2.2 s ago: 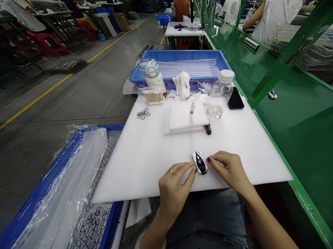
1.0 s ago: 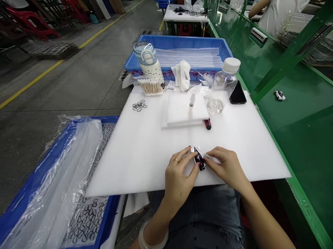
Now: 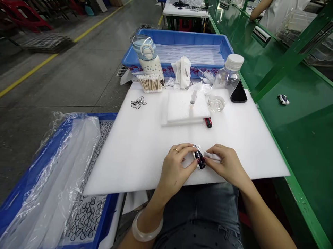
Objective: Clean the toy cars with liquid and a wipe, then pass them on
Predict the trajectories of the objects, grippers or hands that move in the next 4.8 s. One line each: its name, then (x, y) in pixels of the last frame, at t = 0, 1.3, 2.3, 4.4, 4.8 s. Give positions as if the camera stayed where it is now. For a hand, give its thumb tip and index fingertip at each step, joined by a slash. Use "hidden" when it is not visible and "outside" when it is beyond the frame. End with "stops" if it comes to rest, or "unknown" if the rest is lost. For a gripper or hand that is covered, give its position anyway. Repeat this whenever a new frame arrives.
black and white toy car: (199, 157) (199, 161) (200, 161) outside outside
black and white toy car: (283, 100) (283, 100) (283, 100) (200, 158) (191, 164)
white wipe cloth: (210, 155) (210, 162) (230, 134) stops
right hand: (204, 157)/(205, 158) (211, 166)/(204, 162) (204, 164)/(207, 158) (212, 157)/(200, 151) (191, 106)/(193, 105)

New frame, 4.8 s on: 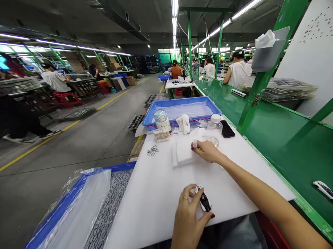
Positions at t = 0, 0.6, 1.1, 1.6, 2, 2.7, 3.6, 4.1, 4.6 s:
black and white toy car: (203, 200) (208, 197) (206, 195) (206, 196) (207, 196) (209, 203) (201, 190) stops
white wipe cloth: (229, 164) (229, 164) (229, 164) (229, 164) (229, 164) (229, 164) hidden hidden (208, 217)
clear plastic syringe: (194, 145) (215, 167) (226, 174) (225, 177) (228, 178) (199, 136) (196, 140) stops
left hand: (204, 211)/(203, 191) (207, 204)/(207, 189) (208, 201)/(206, 188) (208, 202)/(206, 188) (207, 201)/(206, 188) (208, 215)/(208, 195) outside outside (159, 213)/(166, 215)
right hand: (194, 147)/(196, 146) (209, 169)/(211, 174) (244, 162)/(228, 186) (237, 164)/(226, 189) (239, 164)/(226, 188) (204, 129)/(198, 141) unknown

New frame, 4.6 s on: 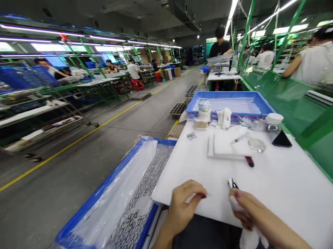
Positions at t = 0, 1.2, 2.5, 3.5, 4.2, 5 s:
black and white toy car: (234, 186) (234, 186) (234, 186) (237, 192) (236, 192) (238, 195)
white wipe cloth: (245, 221) (250, 193) (262, 198) (249, 193) (248, 193) (254, 195)
small black window trim: (206, 195) (239, 198) (239, 198) (236, 193) hidden hidden
left hand: (197, 192)/(202, 197) (239, 196)/(237, 193) (240, 198)/(236, 195) (236, 197)/(236, 187) (232, 195)/(235, 187) (234, 200)/(241, 185)
right hand: (235, 191)/(234, 204) (256, 197)/(250, 195) (268, 204)/(263, 202) (245, 193)/(243, 196) (244, 193)/(242, 194) (259, 199)/(252, 195)

